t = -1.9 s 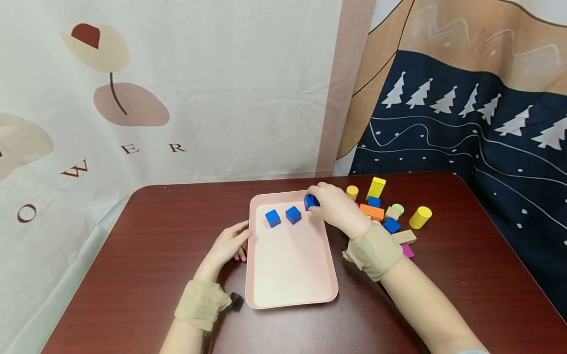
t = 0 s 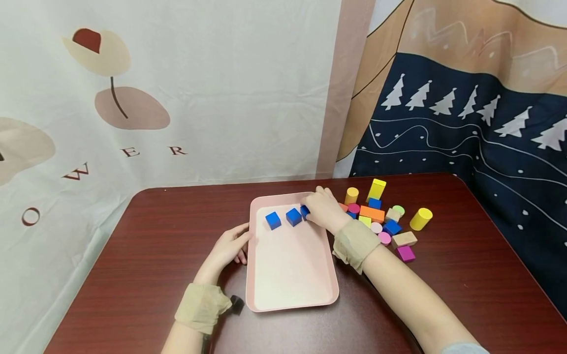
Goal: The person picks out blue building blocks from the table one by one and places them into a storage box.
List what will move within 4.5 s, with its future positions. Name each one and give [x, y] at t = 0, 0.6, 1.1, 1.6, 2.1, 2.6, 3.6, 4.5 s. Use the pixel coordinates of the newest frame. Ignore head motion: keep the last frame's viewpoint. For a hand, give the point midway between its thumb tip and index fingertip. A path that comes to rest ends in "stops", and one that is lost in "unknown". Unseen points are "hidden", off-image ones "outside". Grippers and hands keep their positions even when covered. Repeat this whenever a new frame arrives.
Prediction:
right hand: [295, 213] [295, 212] [295, 212] [298, 208] [305, 204] [316, 201] [334, 211] [337, 216]

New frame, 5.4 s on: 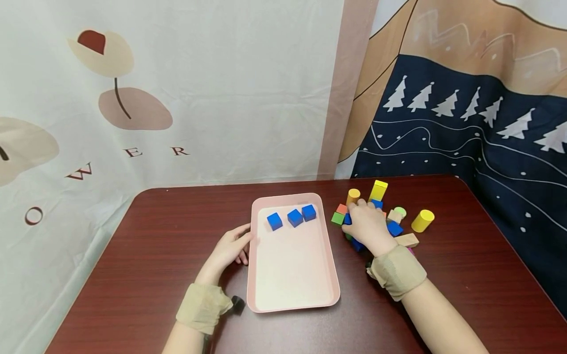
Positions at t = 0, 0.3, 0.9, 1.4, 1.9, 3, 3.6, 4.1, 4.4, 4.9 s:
blue wooden cube: [348, 220] [348, 220] [349, 220] [348, 221] [349, 218] [326, 201] [302, 208] [283, 219] [274, 224] [271, 233]
right hand: [339, 218] [339, 219] [339, 219] [338, 222] [339, 217] [314, 201] [287, 209] [270, 221] [263, 225] [261, 236]

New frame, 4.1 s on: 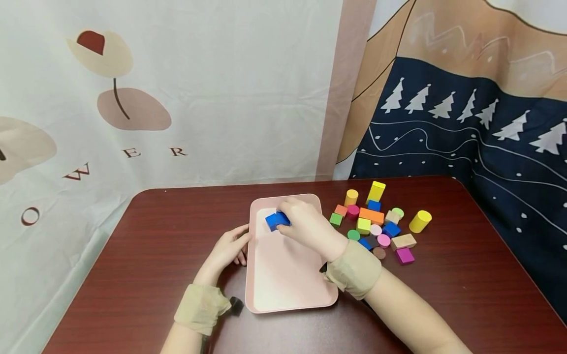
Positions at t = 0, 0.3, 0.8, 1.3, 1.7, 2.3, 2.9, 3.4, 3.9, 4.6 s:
blue wooden cube: [282, 219] [273, 224] [269, 234] [273, 239] stops
right hand: [268, 221] [261, 226] [259, 236] [262, 242] [262, 243] [262, 243] [263, 241] [268, 234] [279, 231] [310, 229]

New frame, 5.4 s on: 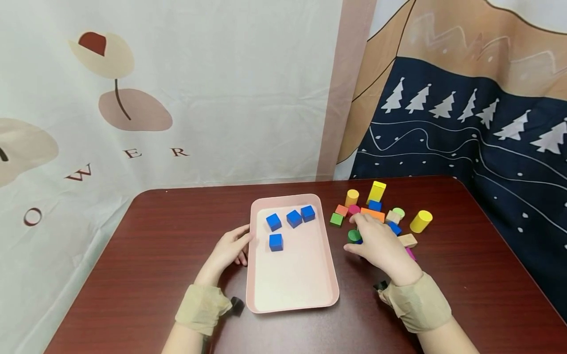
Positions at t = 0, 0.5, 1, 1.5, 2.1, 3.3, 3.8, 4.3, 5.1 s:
blue wooden cube: [363, 247] [363, 247] [361, 246] [361, 246] [361, 246] [356, 235] [344, 228] [323, 222] [305, 219]
right hand: [340, 235] [351, 241] [352, 248] [353, 250] [353, 249] [346, 236] [335, 226] [314, 222] [294, 221]

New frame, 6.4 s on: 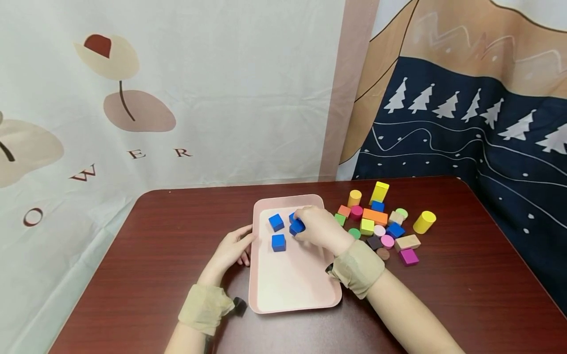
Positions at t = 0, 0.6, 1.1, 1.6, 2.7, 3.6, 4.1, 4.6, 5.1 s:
right hand: [285, 231] [285, 238] [285, 239] [285, 239] [289, 236] [305, 218] [328, 207] [352, 203] [368, 202]

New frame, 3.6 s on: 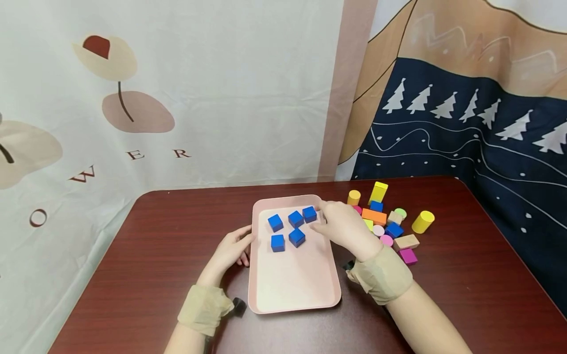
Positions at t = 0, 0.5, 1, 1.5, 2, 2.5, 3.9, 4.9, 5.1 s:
blue wooden cube: [377, 206] [377, 206] [377, 206] [377, 206] [378, 205] [377, 205] [381, 199] [370, 197] [358, 199]
right hand: [305, 218] [327, 207] [351, 203] [367, 202] [373, 207] [370, 208] [374, 202] [363, 196] [351, 198]

